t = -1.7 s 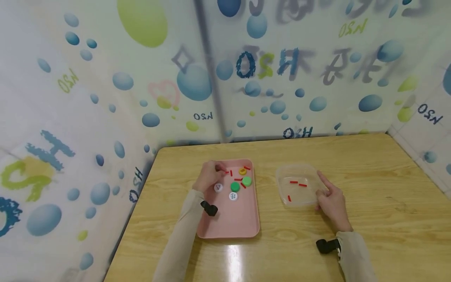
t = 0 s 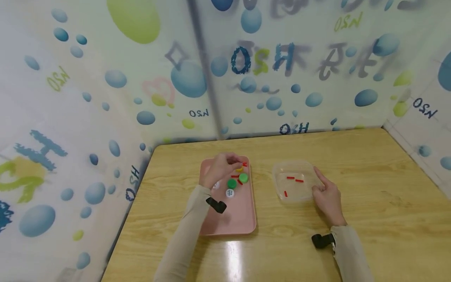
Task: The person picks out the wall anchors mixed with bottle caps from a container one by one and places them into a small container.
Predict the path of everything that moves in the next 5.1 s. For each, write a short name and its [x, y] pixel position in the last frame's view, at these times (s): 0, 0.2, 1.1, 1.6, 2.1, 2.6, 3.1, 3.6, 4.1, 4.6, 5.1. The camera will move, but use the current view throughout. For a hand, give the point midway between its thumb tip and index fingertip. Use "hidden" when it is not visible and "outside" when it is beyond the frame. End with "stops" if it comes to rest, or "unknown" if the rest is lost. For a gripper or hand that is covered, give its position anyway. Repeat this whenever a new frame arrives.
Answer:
red wall anchor: [244, 163] [248, 165] [275, 166] [290, 171] [292, 187] stops
left hand: [239, 164] [243, 164] [271, 166] [285, 171] [294, 173] [285, 171] [265, 167] [248, 166] [234, 166] [226, 165] [225, 168]

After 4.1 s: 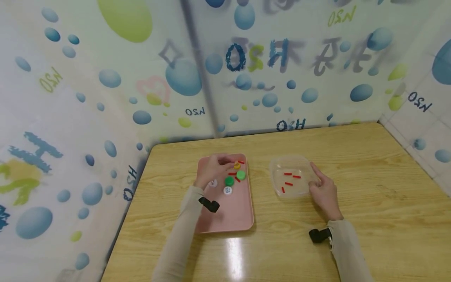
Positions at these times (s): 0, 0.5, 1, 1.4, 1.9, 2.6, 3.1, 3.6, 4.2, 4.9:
red wall anchor: [226, 168] [226, 168] [225, 167] [226, 167] [228, 163] [236, 163] [242, 164] [251, 164] [267, 164] [281, 168]
left hand: [231, 163] [223, 163] [222, 166] [224, 167] [225, 164] [233, 163] [239, 164] [249, 165] [264, 165] [278, 169]

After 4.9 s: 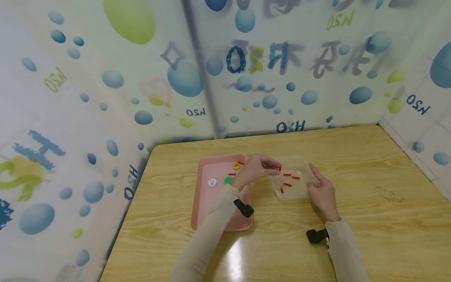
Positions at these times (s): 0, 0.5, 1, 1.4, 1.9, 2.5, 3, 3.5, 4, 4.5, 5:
red wall anchor: [280, 168] [288, 171] [291, 171] [293, 191] stops
left hand: [277, 170] [284, 172] [290, 173] [287, 172] [274, 169] [257, 163] [243, 161] [232, 164] [228, 170] [227, 173] [225, 169]

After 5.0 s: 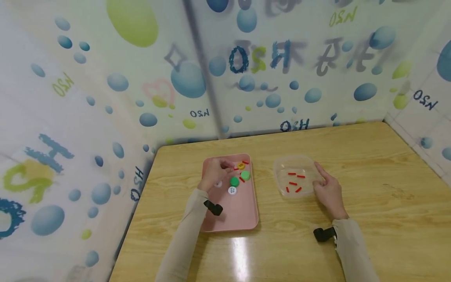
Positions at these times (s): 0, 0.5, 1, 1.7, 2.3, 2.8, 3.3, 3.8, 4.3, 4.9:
red wall anchor: [236, 168] [240, 167] [252, 167] [266, 168] [275, 170] [284, 171] [292, 172] [290, 176] stops
left hand: [230, 169] [234, 168] [246, 166] [260, 167] [269, 169] [279, 169] [289, 170] [290, 170] [273, 166] [254, 166]

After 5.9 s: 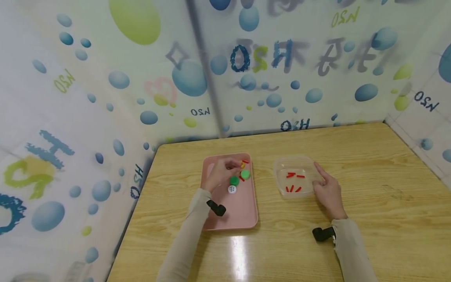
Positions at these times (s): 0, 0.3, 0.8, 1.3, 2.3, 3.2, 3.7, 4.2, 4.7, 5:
red wall anchor: hidden hidden [240, 176] [240, 175] [245, 165] [265, 165] [275, 166] [285, 168] [292, 170] [297, 169]
left hand: [238, 168] [238, 170] [238, 172] [239, 172] [239, 165] [259, 163] [270, 165] [278, 166] [285, 168] [291, 168]

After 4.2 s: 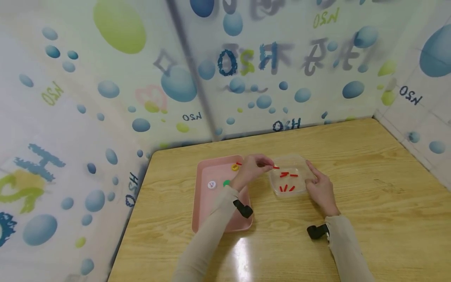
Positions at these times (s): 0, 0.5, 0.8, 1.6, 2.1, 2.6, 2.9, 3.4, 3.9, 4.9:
red wall anchor: [276, 168] [284, 169] [288, 168] [280, 182] stops
left hand: [270, 166] [277, 168] [282, 167] [284, 168] [275, 166] [260, 164] [252, 164] [240, 165] [230, 169] [232, 179]

